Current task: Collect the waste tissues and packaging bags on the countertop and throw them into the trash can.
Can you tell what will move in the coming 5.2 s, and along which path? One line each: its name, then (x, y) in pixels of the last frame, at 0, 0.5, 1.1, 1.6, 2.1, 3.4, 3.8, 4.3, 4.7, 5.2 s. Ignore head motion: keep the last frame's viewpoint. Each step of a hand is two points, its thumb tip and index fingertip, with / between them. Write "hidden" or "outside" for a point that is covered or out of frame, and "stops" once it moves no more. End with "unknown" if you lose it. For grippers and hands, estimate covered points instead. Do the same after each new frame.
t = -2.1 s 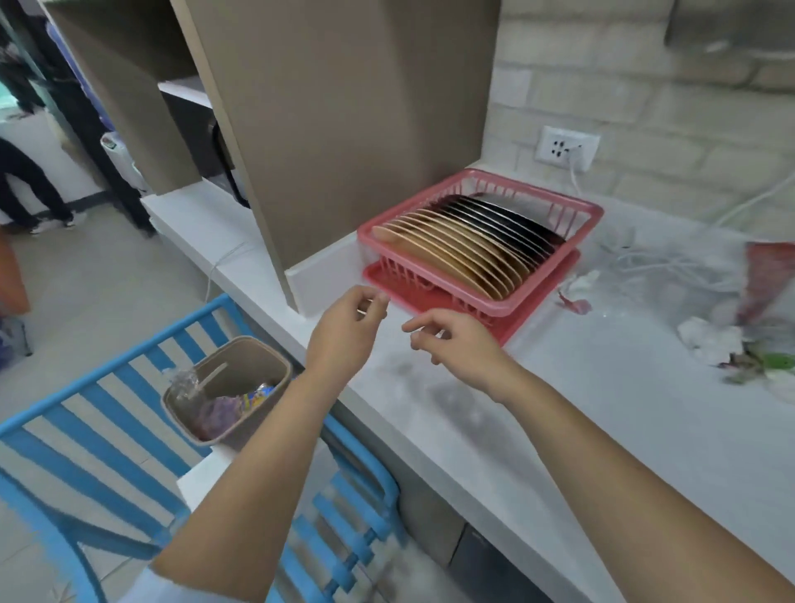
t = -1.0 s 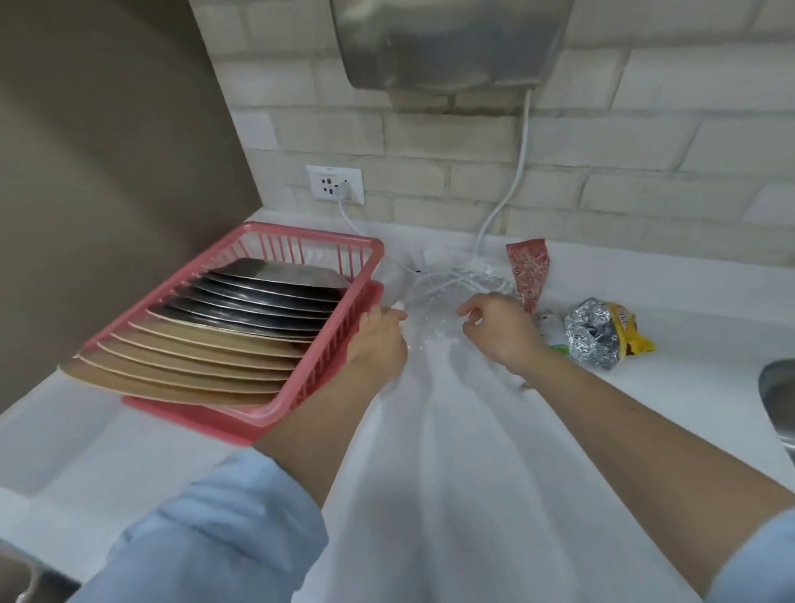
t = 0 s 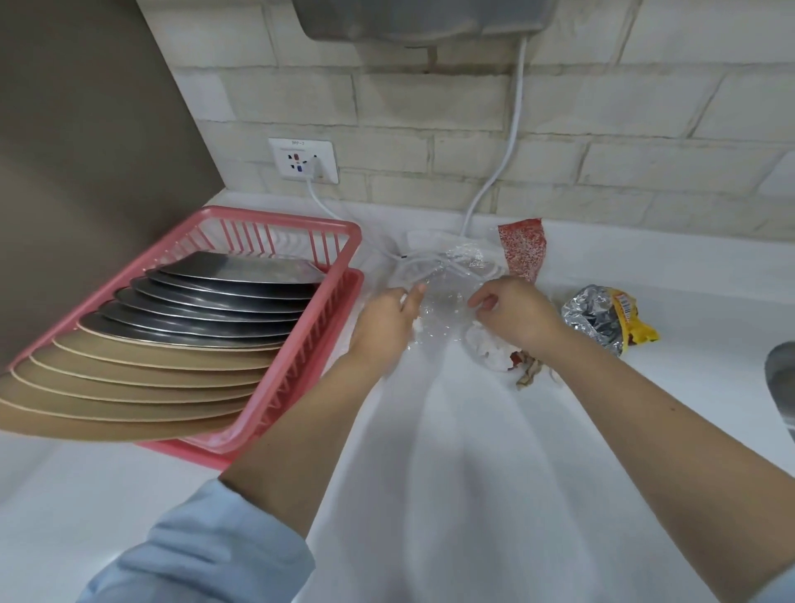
crumpled white tissue: (411, 320) (447, 341) (380, 381) (214, 500) outside hidden hidden hidden hidden hidden
crumpled white tissue: (492, 349) (479, 369) (458, 402) outside outside hidden hidden hidden hidden hidden
left hand: (421, 282)/(409, 316) (442, 303)/(448, 330) (408, 383)/(387, 391) (208, 569)/(187, 588) outside outside outside outside outside outside
right hand: (483, 309)/(469, 303) (494, 362)/(477, 354) (466, 384)/(460, 361) outside/(188, 560) outside outside outside outside outside outside

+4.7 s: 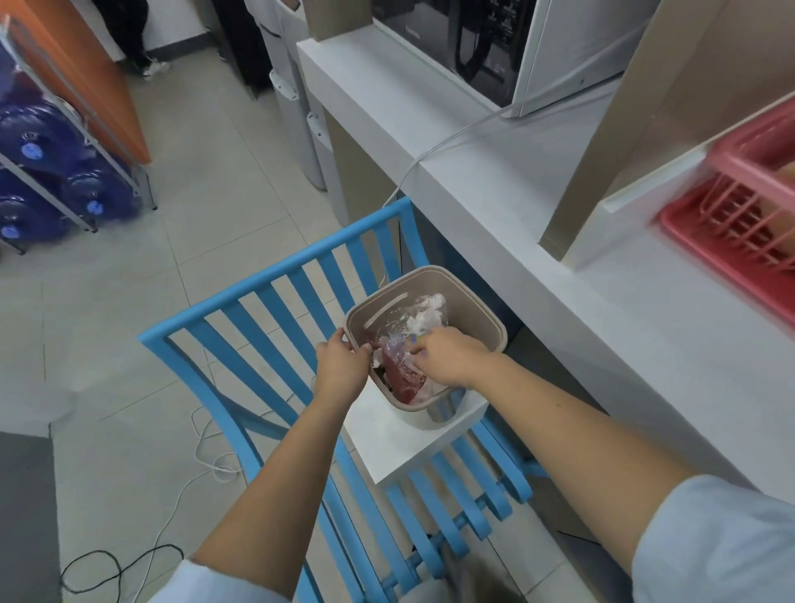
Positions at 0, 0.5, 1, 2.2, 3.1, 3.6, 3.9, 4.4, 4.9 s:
crumpled white tissue: outside outside outside outside outside outside outside outside (508, 352)
twisted brown paper scrap: outside outside outside outside outside outside outside (735, 453) hidden
crinkled clear and purple plastic bag: (400, 354) (391, 333) (383, 312) stops
left hand: (366, 343)/(352, 325) (458, 331)/(440, 301) outside outside outside outside outside (717, 447)/(734, 446) (459, 356)/(434, 348)
right hand: (414, 352)/(413, 355) (530, 359)/(512, 348) outside outside outside outside outside outside (509, 352)/(524, 340)

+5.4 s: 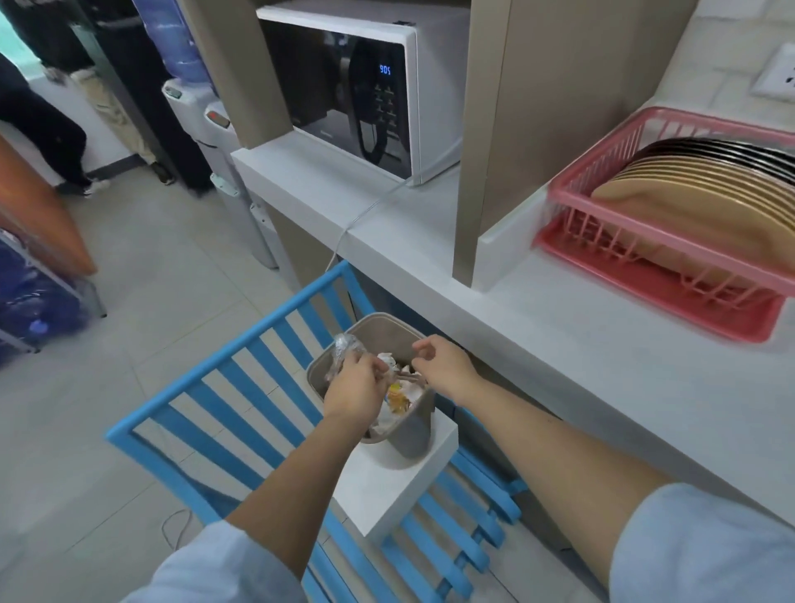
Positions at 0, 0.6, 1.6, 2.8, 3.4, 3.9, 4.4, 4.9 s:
crumpled white tissue: outside outside outside outside outside outside (664, 375) (420, 364)
small white bottle with green lid: outside outside outside outside outside outside outside (545, 366)
left hand: (389, 372)/(384, 366) (475, 325)/(468, 329) outside outside outside outside (776, 367)/(770, 403) (427, 370)/(411, 363)
right hand: (414, 362)/(411, 348) (518, 331)/(505, 323) outside outside outside outside outside (552, 382)/(562, 352)

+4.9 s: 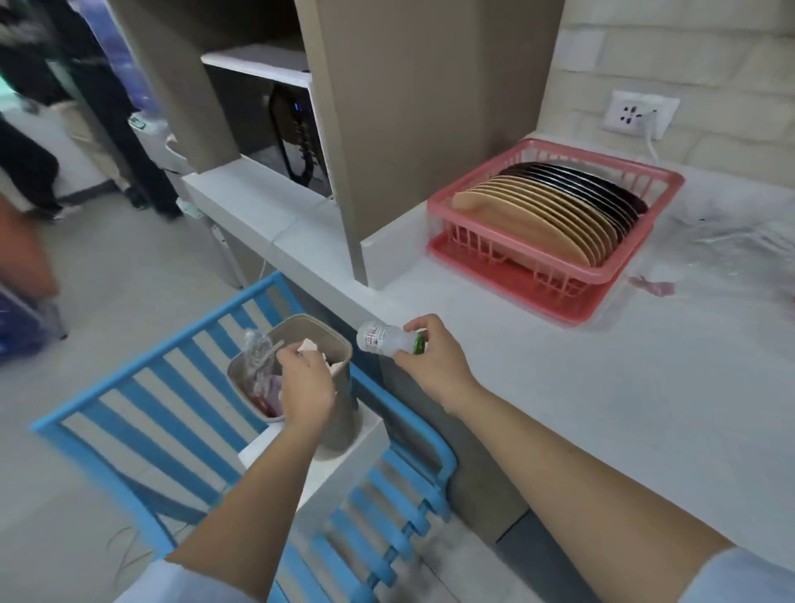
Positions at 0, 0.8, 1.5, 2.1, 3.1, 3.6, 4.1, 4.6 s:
small white bottle with green lid: (390, 339) (303, 333) hidden hidden hidden hidden hidden hidden
clear wrapper with pink end: (657, 287) (657, 287) (657, 287) (657, 287) (649, 285) (703, 313) outside outside
left hand: (305, 350)/(297, 346) (284, 340)/(287, 345) (451, 304)/(450, 332) (727, 346)/(707, 341) (760, 330)/(726, 305) (763, 336)/(753, 337) outside outside
right hand: (397, 352)/(407, 328) (313, 345)/(321, 336) (484, 324)/(478, 323) (770, 382)/(760, 365) outside (777, 361)/outside outside outside

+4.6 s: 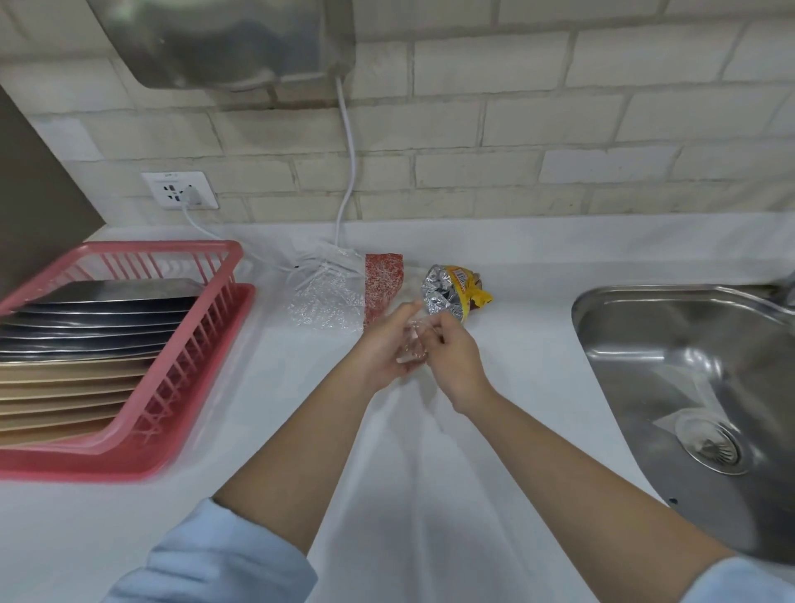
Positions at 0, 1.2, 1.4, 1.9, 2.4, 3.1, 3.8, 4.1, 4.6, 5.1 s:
clear wrapper with pink end: (412, 341) (381, 274) (369, 274) (366, 277) (340, 312) (290, 377) outside outside outside hidden
translucent white wrapper: (411, 285) (414, 278) (415, 280) (415, 283) (411, 208) (307, 348) outside outside outside outside
left hand: (426, 305)/(427, 319) (385, 261)/(388, 289) (376, 266)/(372, 285) (375, 273)/(372, 286) (404, 230)/(388, 237) (256, 328)/(276, 329) outside outside outside outside
right hand: (423, 326)/(417, 332) (426, 283)/(423, 282) (432, 288)/(428, 262) (431, 263)/(432, 265) (441, 190)/(421, 174) (346, 341)/(324, 330) outside outside outside outside

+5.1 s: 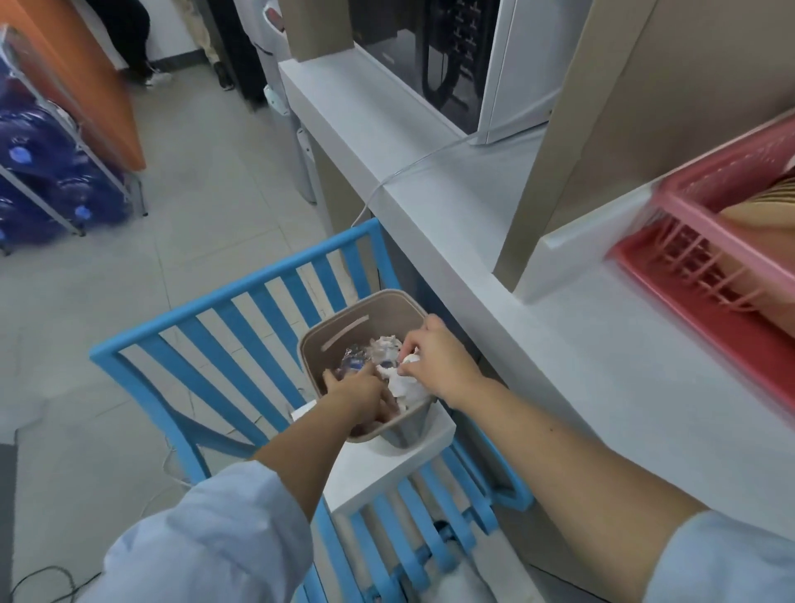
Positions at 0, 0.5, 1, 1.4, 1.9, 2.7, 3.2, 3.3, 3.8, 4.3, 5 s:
translucent white wrapper: (405, 379) (394, 372) (393, 369) (410, 390) hidden hidden hidden hidden hidden hidden hidden
crinkled clear and purple plastic bag: (354, 366) (355, 370) (356, 389) (356, 412) hidden hidden hidden hidden hidden hidden hidden
left hand: (384, 409)/(390, 410) (377, 403)/(380, 390) (368, 397)/(385, 400) (398, 332)/(406, 328) (709, 362)/(673, 348) outside outside outside outside outside outside
right hand: (397, 368)/(401, 363) (413, 380)/(409, 375) (409, 378)/(399, 380) (417, 344)/(408, 340) (711, 413)/(682, 387) outside outside outside outside outside outside

